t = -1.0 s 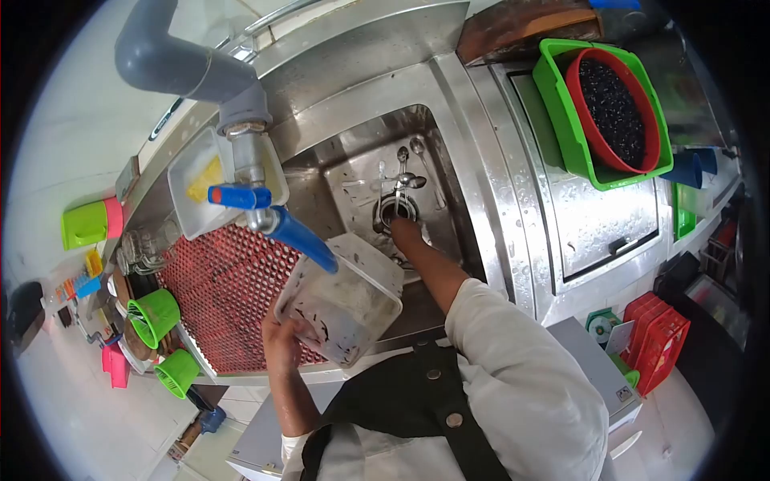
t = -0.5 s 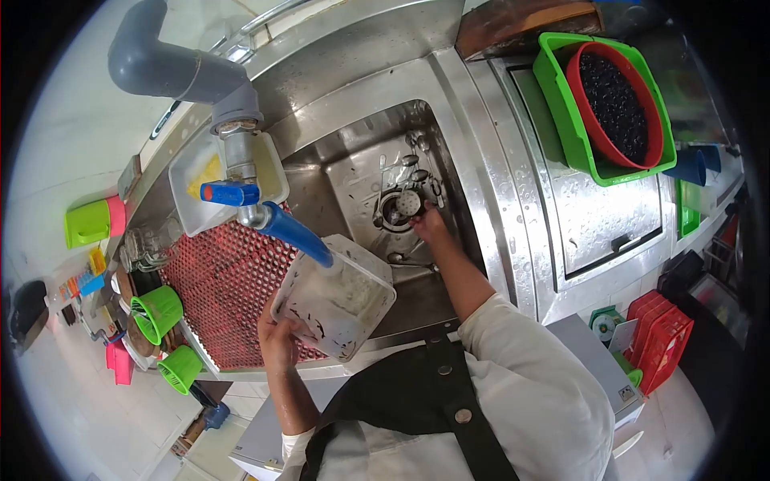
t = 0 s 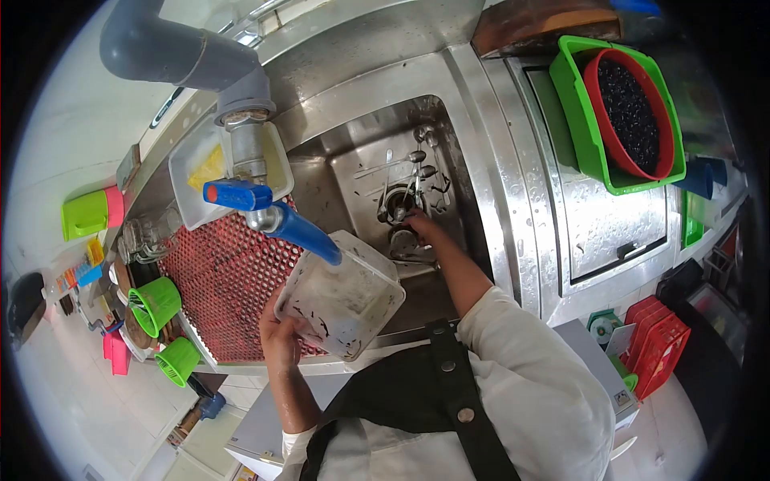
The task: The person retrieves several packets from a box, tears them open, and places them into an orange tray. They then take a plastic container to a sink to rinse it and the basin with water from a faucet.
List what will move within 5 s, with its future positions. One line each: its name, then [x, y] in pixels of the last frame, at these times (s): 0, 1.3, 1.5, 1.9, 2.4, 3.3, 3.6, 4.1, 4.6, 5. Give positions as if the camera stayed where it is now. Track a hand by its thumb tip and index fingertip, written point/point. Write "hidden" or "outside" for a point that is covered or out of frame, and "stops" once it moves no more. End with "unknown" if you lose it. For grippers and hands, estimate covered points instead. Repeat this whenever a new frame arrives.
translucent plastic container: [342, 297] [356, 291] [355, 293] [356, 292] [359, 293] [392, 227] [379, 221] [369, 239] [378, 256] [381, 240]
left hand: [295, 321]/[289, 283] [301, 326]/[297, 288] [308, 318]/[302, 276] [305, 317]/[299, 280] [312, 320]/[309, 277] [353, 220]/[358, 207] [380, 242]/[376, 237] [417, 260]/[436, 253] [423, 273]/[438, 268] [392, 267]/[397, 269]
right hand: [406, 218]/[408, 218] [401, 194]/[405, 192] [386, 162]/[393, 161] [358, 176]/[365, 179] [389, 214]/[390, 214] [415, 210]/[415, 196] [393, 212]/[392, 211] [369, 217]/[372, 210] [366, 246]/[371, 230] [365, 226]/[363, 217]

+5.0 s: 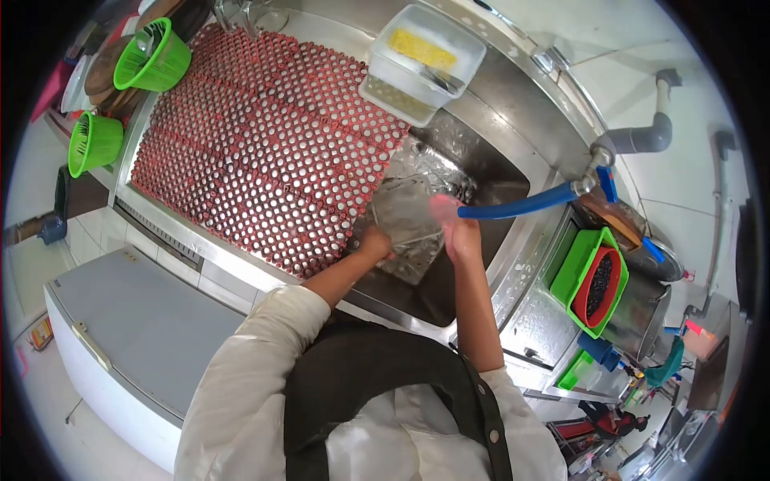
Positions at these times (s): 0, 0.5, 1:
left hand: [395, 245]/[396, 249] [381, 223]/[379, 235] [387, 223]/[381, 219]
right hand: [453, 206]/[447, 198] [639, 198]/[632, 171] [508, 90]/[534, 77]

